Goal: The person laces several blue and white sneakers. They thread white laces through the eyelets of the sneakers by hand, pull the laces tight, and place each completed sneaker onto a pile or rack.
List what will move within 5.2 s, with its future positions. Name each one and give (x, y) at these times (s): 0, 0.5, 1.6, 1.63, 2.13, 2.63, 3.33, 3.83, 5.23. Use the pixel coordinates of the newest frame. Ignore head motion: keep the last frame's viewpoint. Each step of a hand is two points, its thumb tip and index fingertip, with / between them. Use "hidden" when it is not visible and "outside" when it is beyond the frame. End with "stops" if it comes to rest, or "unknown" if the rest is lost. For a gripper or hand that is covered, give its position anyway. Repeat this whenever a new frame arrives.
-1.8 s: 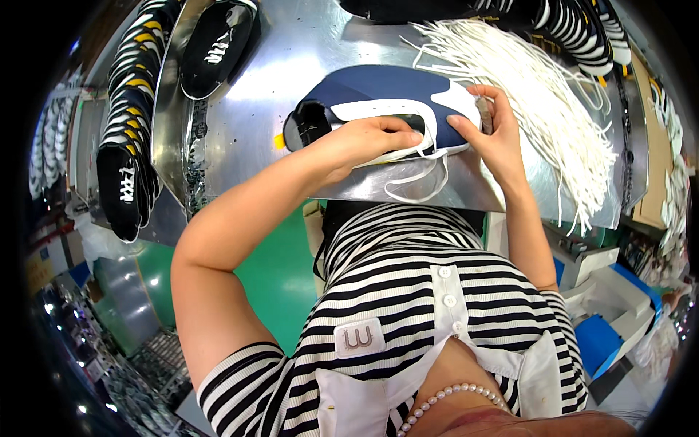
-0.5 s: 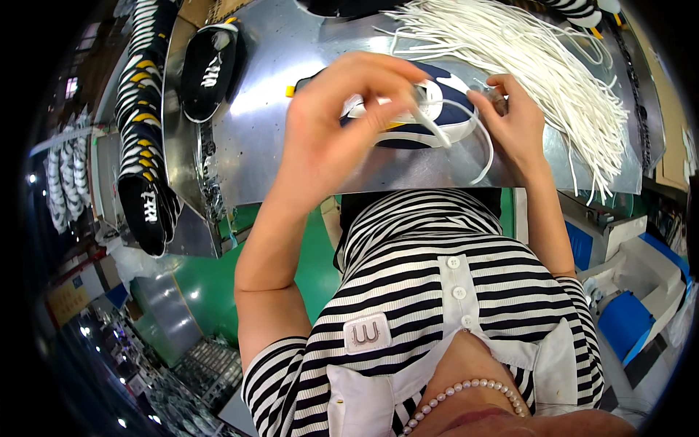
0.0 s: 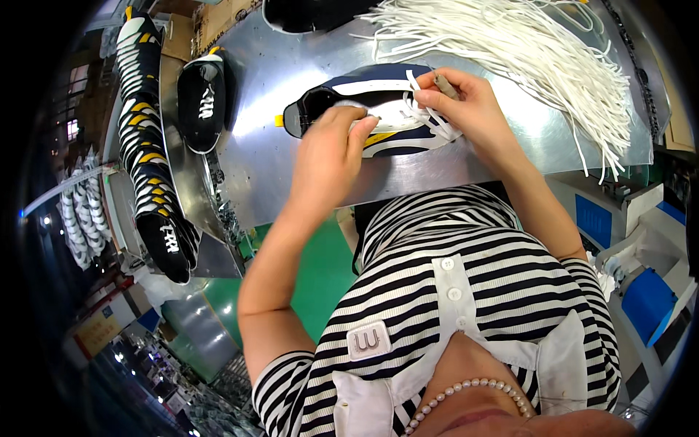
navy blue and white sneaker: (377, 109) (384, 121) (387, 122) (386, 119) (390, 134) (388, 124) (392, 128) (389, 133) (390, 127)
white shoelace: (424, 111) (429, 133) (424, 132) (423, 128) (399, 121) (408, 126) (419, 131) (425, 148) (409, 138)
small lacing hook tool: (443, 85) (422, 104) (412, 82) (412, 80) (423, 71) (431, 149) (467, 135) (427, 113) hidden
left hand: (379, 119)/(368, 112) (400, 104)/(398, 107) (405, 116)/(397, 101) (405, 114)/(397, 98) (321, 183)/(303, 168) (402, 144)/(382, 136) (408, 154)/(392, 142) (416, 167)/(402, 151) (385, 129)/(372, 106)
right hand: (418, 96)/(416, 89) (410, 113)/(417, 89) (412, 87)/(411, 75) (412, 87)/(410, 73) (417, 75)/(419, 65) (432, 150)/(430, 134) (450, 146)/(456, 131) (415, 109)/(404, 100) (415, 128)/(418, 113)

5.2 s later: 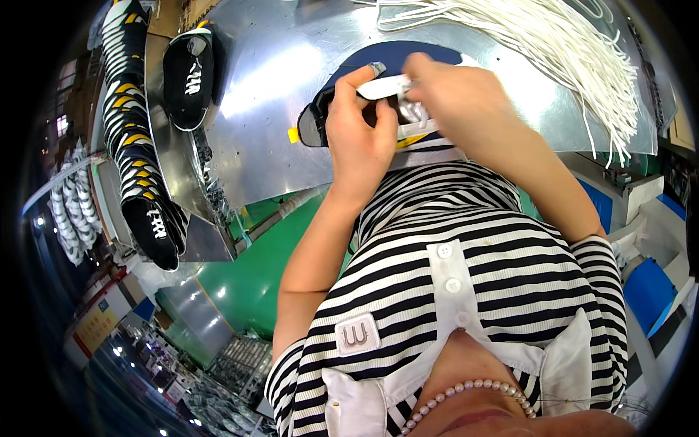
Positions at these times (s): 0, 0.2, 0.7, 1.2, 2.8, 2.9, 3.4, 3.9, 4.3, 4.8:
navy blue and white sneaker: (391, 96) (388, 92) (385, 86) (375, 58) (385, 87) (383, 87) (382, 93) (390, 92) (377, 99) (378, 97)
white shoelace: (412, 107) (426, 99) (414, 94) (415, 68) (416, 74) (410, 76) (409, 113) (432, 81) (411, 91) (414, 94)
small lacing hook tool: hidden (458, 85) (447, 121) (447, 78) hidden hidden hidden hidden (419, 54) (434, 80)
left hand: (385, 98)/(371, 74) (385, 87)/(367, 67) (403, 114)/(386, 95) (418, 94)/(403, 76) (417, 112)/(403, 102) (412, 111)/(400, 102) (397, 116)/(398, 113) (409, 122)/(398, 102) (400, 83)/(364, 63) (395, 87)/(371, 67)
right hand: (418, 97)/(422, 81) (445, 93)/(457, 83) (436, 126)/(445, 120) (423, 87)/(423, 89) (419, 94)/(426, 89) (416, 97)/(423, 91) (420, 104)/(407, 87) outside (397, 68)/(395, 61) (425, 79)/(428, 74)

